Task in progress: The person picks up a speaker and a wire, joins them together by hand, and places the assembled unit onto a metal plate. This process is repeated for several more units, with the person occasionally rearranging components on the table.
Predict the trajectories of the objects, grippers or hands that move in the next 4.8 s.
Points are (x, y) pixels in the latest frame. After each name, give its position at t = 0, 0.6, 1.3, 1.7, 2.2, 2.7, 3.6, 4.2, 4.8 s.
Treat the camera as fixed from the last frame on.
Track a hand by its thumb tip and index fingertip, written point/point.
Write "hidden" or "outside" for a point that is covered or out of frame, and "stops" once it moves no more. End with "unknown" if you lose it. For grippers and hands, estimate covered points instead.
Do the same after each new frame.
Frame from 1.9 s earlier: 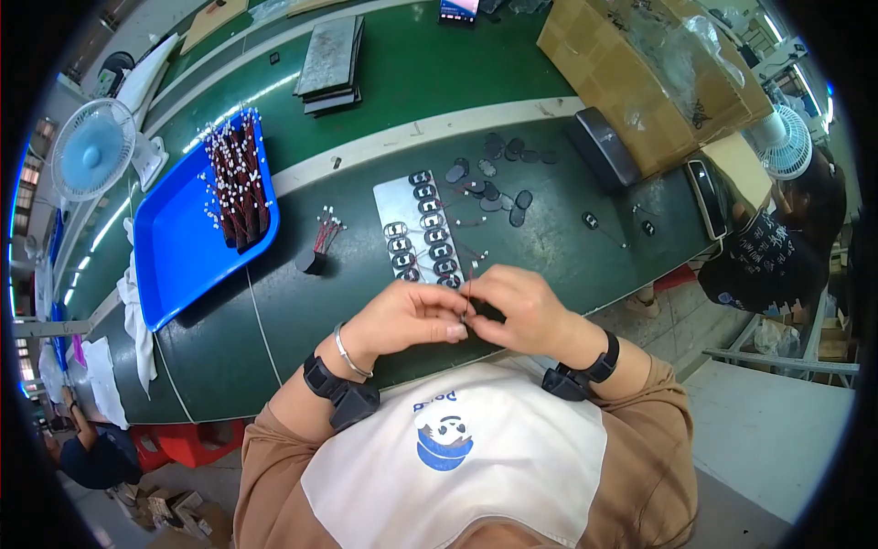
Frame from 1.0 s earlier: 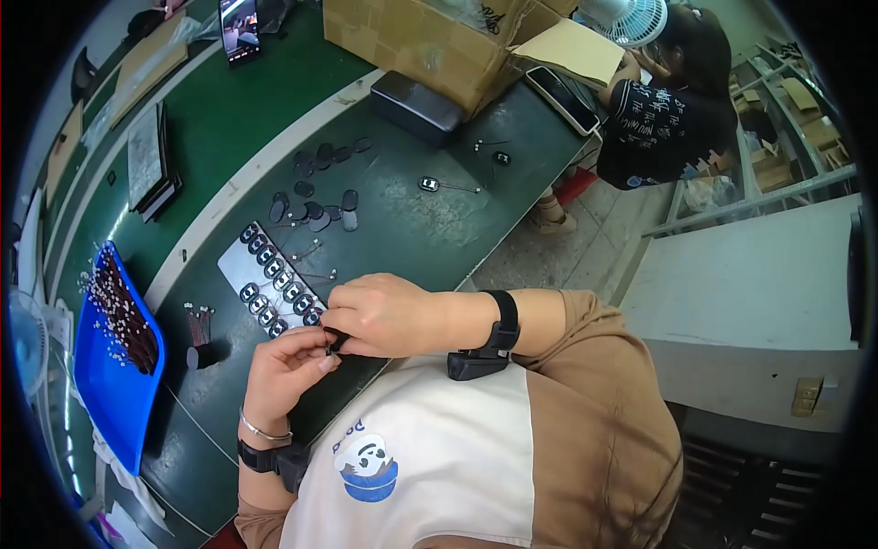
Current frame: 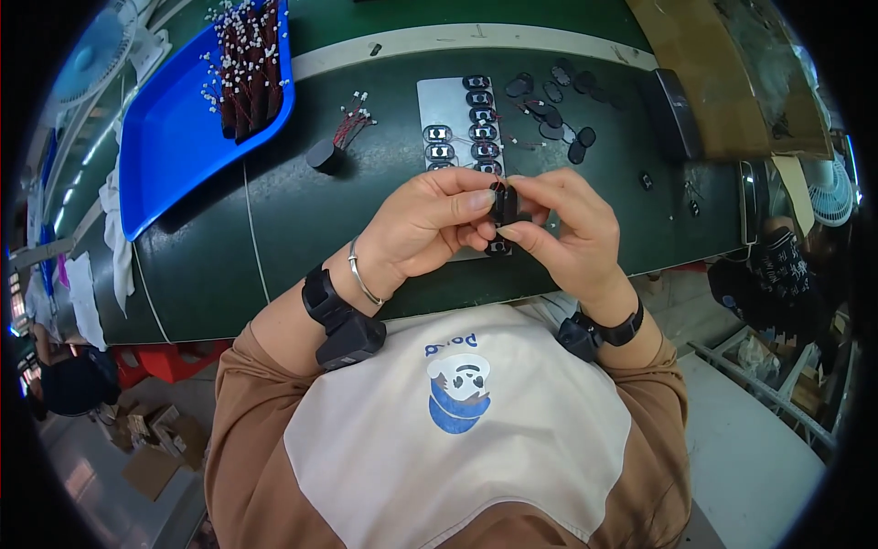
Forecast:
small oval speaker with wire: (498, 202) (506, 203) (507, 204) (507, 203) (503, 198) (496, 206) (497, 207) (508, 219) (321, 146)
black oval pad: (510, 205) (511, 203) (512, 204) (511, 203) (505, 196) (496, 201) (498, 204) (406, 168) (320, 143)
left hand: (480, 191)/(501, 183) (487, 193)/(509, 188) (488, 190)/(509, 190) (490, 189)/(506, 192) (492, 205)/(505, 189) (488, 215)/(499, 198) (489, 221)/(491, 206) (497, 226)/(496, 221) (315, 152)/(317, 133)
right hand: (509, 231)/(513, 182) (506, 230)/(514, 180) (507, 226)/(514, 184) (508, 225)/(515, 184) (507, 213)/(512, 178) (516, 223)/(524, 192) (511, 219)/(516, 212) (514, 228)/(523, 223) (579, 189)/(576, 179)

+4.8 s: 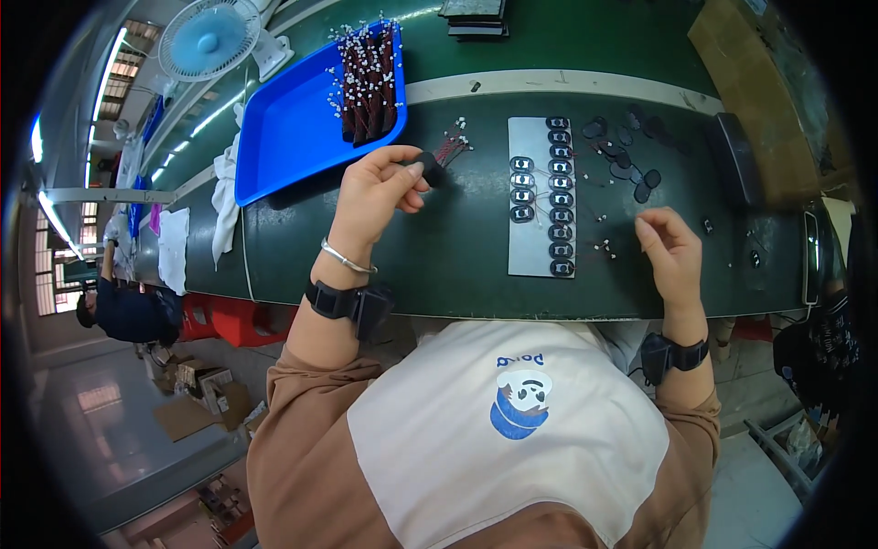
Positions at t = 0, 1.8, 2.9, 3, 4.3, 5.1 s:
small oval speaker with wire: (521, 163) (517, 165) (511, 164) (510, 164) (565, 250) (554, 259)
left hand: (419, 167)/(422, 152) (515, 178)/(514, 159) (521, 174)/(521, 156) (519, 175)/(520, 158) (557, 241)/(569, 237) (560, 244)/(562, 256)
right hand: (639, 228)/(638, 219) (635, 236)/(635, 235) (638, 235)/(638, 234) (638, 235)/(638, 234) (581, 265)/(583, 242) (580, 275)/(577, 260)

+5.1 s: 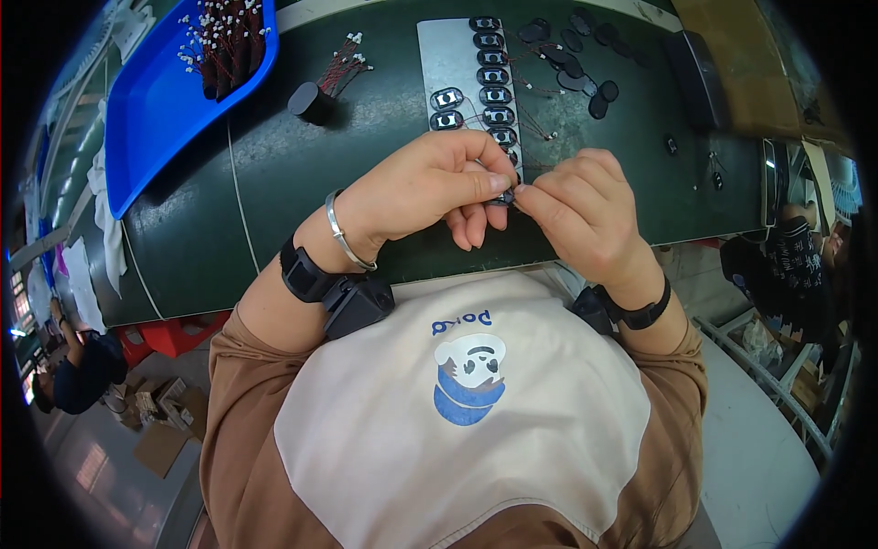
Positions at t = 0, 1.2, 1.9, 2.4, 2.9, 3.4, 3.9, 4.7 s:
small oval speaker with wire: (502, 196) (499, 191) (501, 195) (501, 190) (497, 188) (499, 184) (501, 176) (539, 165)
left hand: (506, 175)/(508, 188) (504, 200)/(512, 190) (506, 196)/(511, 189) (505, 197)/(513, 187) (504, 194)/(511, 184) (505, 189)/(514, 176) (502, 183)/(515, 166) (492, 182)/(507, 141)
right hand: (534, 210)/(532, 194) (532, 205)/(539, 197) (535, 207)/(537, 200) (535, 202)/(536, 194) (533, 204)/(536, 192) (533, 207)/(536, 195) (533, 207)/(534, 196) (580, 182)/(585, 173)

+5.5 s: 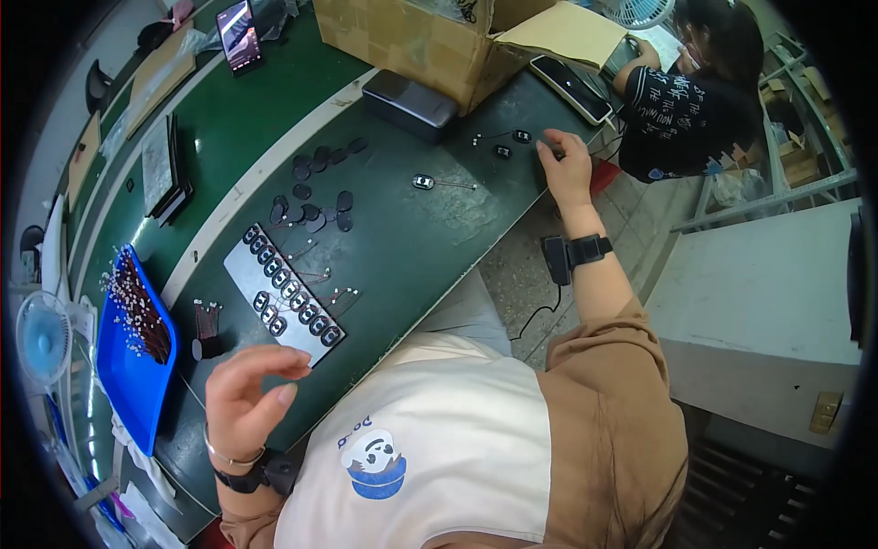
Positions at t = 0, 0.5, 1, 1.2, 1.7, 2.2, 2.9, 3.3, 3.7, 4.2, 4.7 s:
left hand: (286, 388)/(290, 356) outside outside outside (344, 545)/(335, 526) (358, 539)/(360, 504) outside outside outside (264, 309)/(259, 294) (261, 322)/(254, 309)
right hand: (543, 144)/(546, 136) (523, 174)/(526, 165) (438, 195)/(427, 186) (396, 259)/(384, 256) (426, 263)/(415, 258) (436, 263)/(428, 254) (424, 287)/(417, 282) (393, 298)/(385, 296) (390, 297)/(382, 295) (387, 279)/(382, 275) (374, 292)/(372, 287)

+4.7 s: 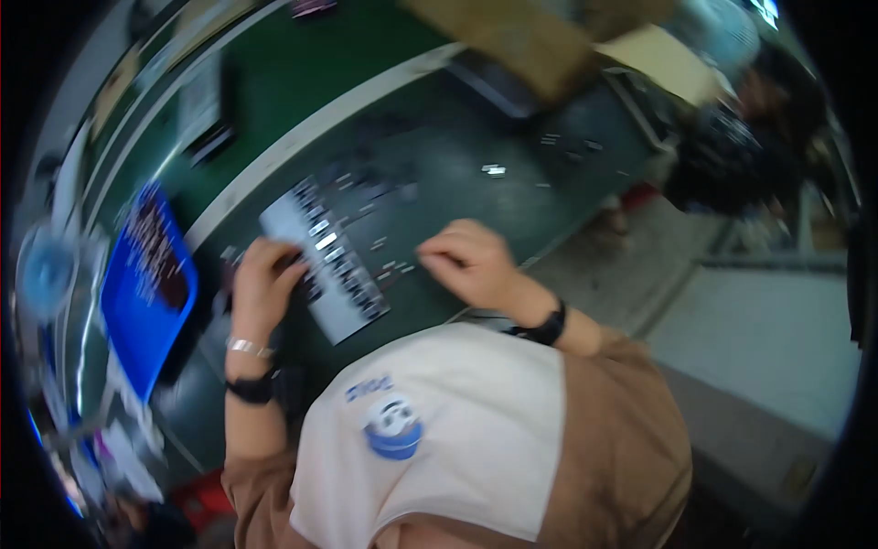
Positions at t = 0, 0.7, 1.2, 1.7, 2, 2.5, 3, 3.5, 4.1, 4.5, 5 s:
small oval speaker with wire: (296, 262) (290, 258) (367, 276) (361, 282) (365, 286) (369, 291) (369, 294) (366, 291) (380, 315) (389, 331) (365, 311)
left hand: (298, 269)/(293, 255) (285, 265)/(278, 253) (353, 273)/(357, 260) (359, 284)/(368, 267) (362, 290)/(373, 271) (369, 296)/(376, 277) (369, 297)/(375, 279) (366, 294)/(370, 279) (369, 297)/(375, 266) (378, 321)/(399, 310) (353, 319)/(370, 297)
right hand: (430, 258)/(430, 253) (434, 257)/(432, 252) (379, 305)/(366, 262) (388, 278)/(371, 271) (393, 285)/(380, 280) (388, 285)/(382, 281) (394, 290)/(385, 286) (398, 290)/(377, 287) (390, 307)/(376, 288) (402, 333)/(380, 313) (445, 185)/(436, 153)

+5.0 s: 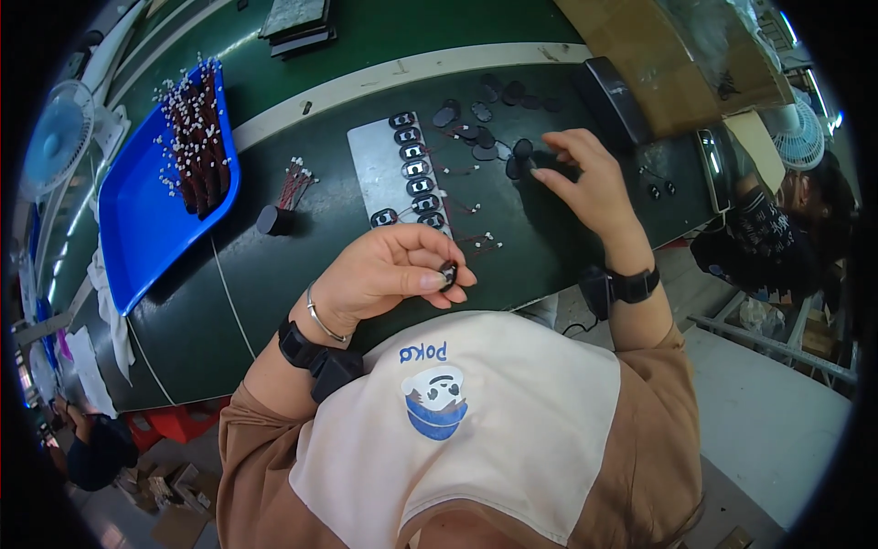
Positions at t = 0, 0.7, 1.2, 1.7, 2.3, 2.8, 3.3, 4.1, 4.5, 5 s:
small oval speaker with wire: (447, 274) (440, 265) (441, 265) (442, 264) (447, 257) (448, 269) (437, 238) (448, 233) (448, 235) (438, 231)
black oval pad: (523, 148) (547, 163) (556, 175) (565, 171) (504, 226) (462, 245) (459, 240) (448, 234) (446, 236) (437, 227)
left hand: (438, 280)/(459, 262) (429, 265)/(448, 243) unknown
right hand: (543, 175)/(546, 142) (556, 167)/(549, 155) (567, 183)/(566, 166) (558, 190)/(562, 167) (512, 236)/(513, 203) (469, 269)/(465, 224) (466, 268)/(460, 215) (456, 258)/(451, 211) (454, 256)/(451, 213) (459, 245)/(459, 211)

